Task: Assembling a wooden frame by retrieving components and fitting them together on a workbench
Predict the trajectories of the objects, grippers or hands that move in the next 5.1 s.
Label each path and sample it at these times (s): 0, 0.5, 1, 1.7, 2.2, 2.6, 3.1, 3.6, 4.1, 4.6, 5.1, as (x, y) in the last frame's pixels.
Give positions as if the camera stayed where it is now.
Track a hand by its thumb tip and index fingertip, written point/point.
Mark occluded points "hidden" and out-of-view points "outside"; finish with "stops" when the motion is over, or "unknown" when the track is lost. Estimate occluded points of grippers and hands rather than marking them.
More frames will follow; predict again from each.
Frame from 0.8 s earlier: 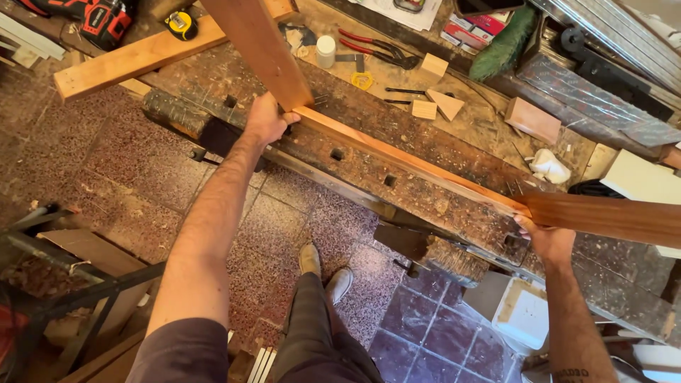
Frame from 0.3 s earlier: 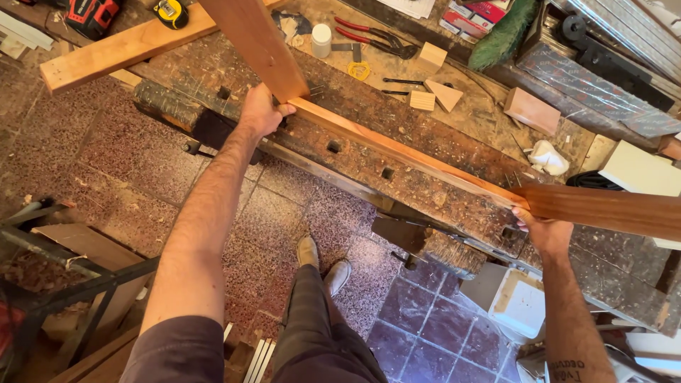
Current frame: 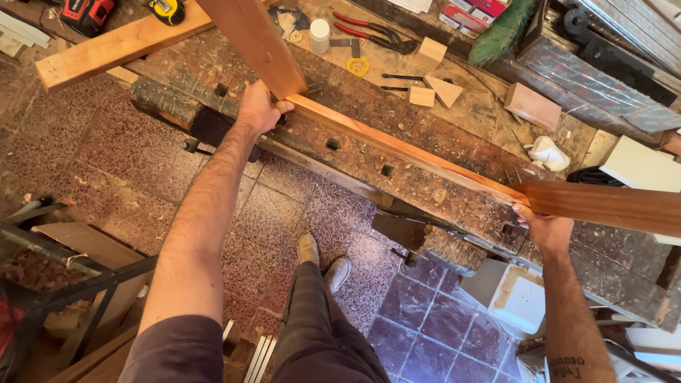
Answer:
tapered wooden leg with bolts: (245, 29) (243, 40) (260, 51) (262, 51) (262, 51) (262, 54) (249, 47) outside outside outside outside
tapered wooden leg with bolts: (617, 206) (666, 216) outside outside outside outside outside outside outside (633, 287) (592, 236)
left hand: (291, 105)/(280, 92) (287, 106)/(282, 92) (292, 105)/(281, 97) (292, 104)/(280, 94) (290, 103)/(275, 87) (291, 105)/(279, 94) (290, 104)/(277, 97) (270, 73)/(257, 45) outside (257, 5)/outside (297, 26)/outside
right hand: (516, 204)/(538, 197) (516, 209)/(525, 202) (515, 205)/(532, 195) (515, 204)/(535, 192) (515, 204)/(537, 194) (514, 204)/(522, 194) (514, 203)/(530, 198) (580, 188)/(606, 188) outside outside (627, 308)/(631, 298)

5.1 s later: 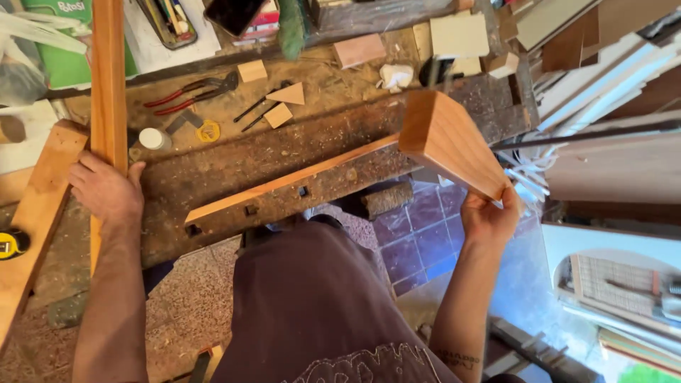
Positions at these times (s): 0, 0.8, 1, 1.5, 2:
tapered wooden leg with bolts: (109, 122) (111, 144) (110, 149) (137, 176) (137, 176)
tapered wooden leg with bolts: (460, 149) (475, 283) (473, 286) (464, 289) (456, 275)
left hand: (143, 162)/(87, 158) (138, 163)/(81, 150) (138, 164)/(76, 149) (316, 335)/(335, 226) (407, 296)/(403, 257)
right hand: (502, 184)/(501, 173) (524, 286)/(524, 279) (525, 285)/(532, 286) (528, 275)/(535, 285) (494, 263)/(485, 270)

